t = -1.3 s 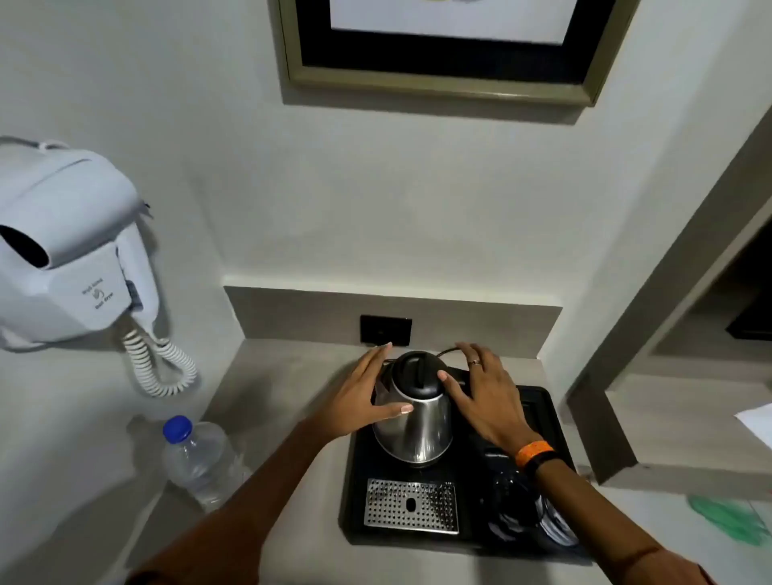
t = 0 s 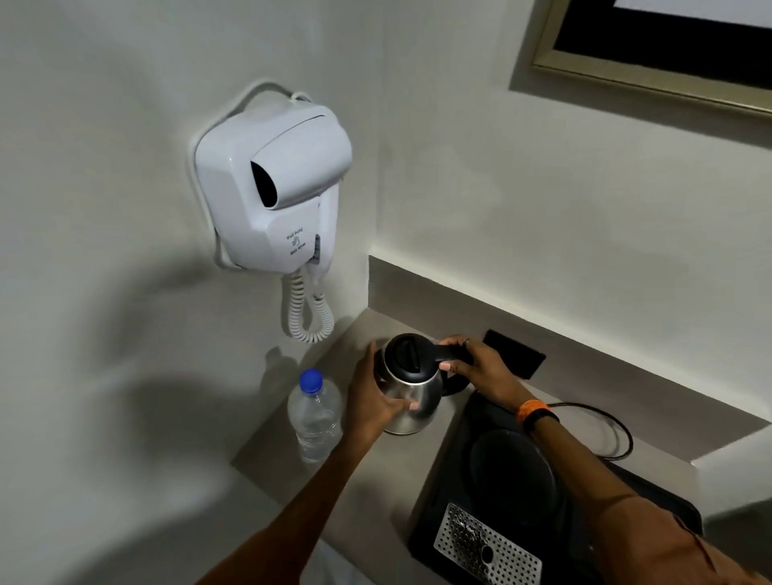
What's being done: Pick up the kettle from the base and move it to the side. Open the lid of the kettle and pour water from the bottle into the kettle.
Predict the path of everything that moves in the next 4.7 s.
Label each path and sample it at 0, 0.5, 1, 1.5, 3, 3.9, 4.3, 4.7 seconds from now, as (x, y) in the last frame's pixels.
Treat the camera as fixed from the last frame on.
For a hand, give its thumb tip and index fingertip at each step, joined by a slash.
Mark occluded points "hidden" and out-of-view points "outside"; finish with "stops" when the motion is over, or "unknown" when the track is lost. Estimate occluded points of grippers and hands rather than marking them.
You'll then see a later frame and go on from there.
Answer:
clear plastic water bottle: (316, 419) (316, 419) (316, 419) (316, 419) (321, 404) (353, 381) stops
left hand: (419, 411)/(383, 351) (411, 414)/(366, 354) (412, 414)/(366, 353) (370, 379)/(366, 350) (349, 418)/(317, 388) (339, 411)/(338, 354) (339, 413)/(337, 356) (336, 416)/(333, 357)
right hand: (443, 367)/(441, 351) (413, 356)/(420, 345) (417, 346)/(419, 357) (450, 341)/(440, 336) (451, 354)/(443, 342) (448, 348)/(444, 339) stops

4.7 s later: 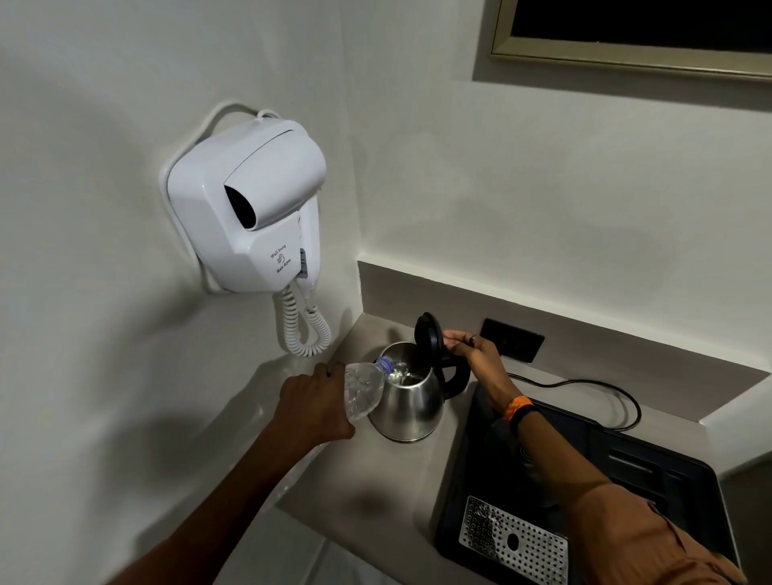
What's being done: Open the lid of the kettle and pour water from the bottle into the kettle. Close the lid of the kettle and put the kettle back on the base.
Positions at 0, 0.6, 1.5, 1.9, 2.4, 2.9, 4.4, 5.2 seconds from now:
steel kettle with black lid and handle: (408, 392) (407, 393) (405, 392) (401, 393) (400, 393) (401, 393) (451, 361) (553, 440)
clear plastic water bottle: (357, 391) (359, 393) (346, 403) (326, 423) (335, 428) (336, 432) (324, 436) (324, 436)
blue bottle cap: hidden hidden hidden hidden (308, 413) hidden (315, 398) (315, 398)
left hand: (345, 426)/(335, 368) (346, 431)/(337, 374) (363, 432)/(330, 390) (356, 433)/(316, 415) (329, 403)/(312, 392) (333, 390)/(337, 374) (469, 383)/(431, 315) (577, 468)/(540, 376)
right hand: (448, 343)/(442, 335) (448, 343)/(443, 335) (446, 343)/(431, 337) (442, 355)/(430, 356) (427, 361)/(414, 332) (405, 362)/(411, 342) (514, 359)/(508, 324) (618, 451)/(622, 407)

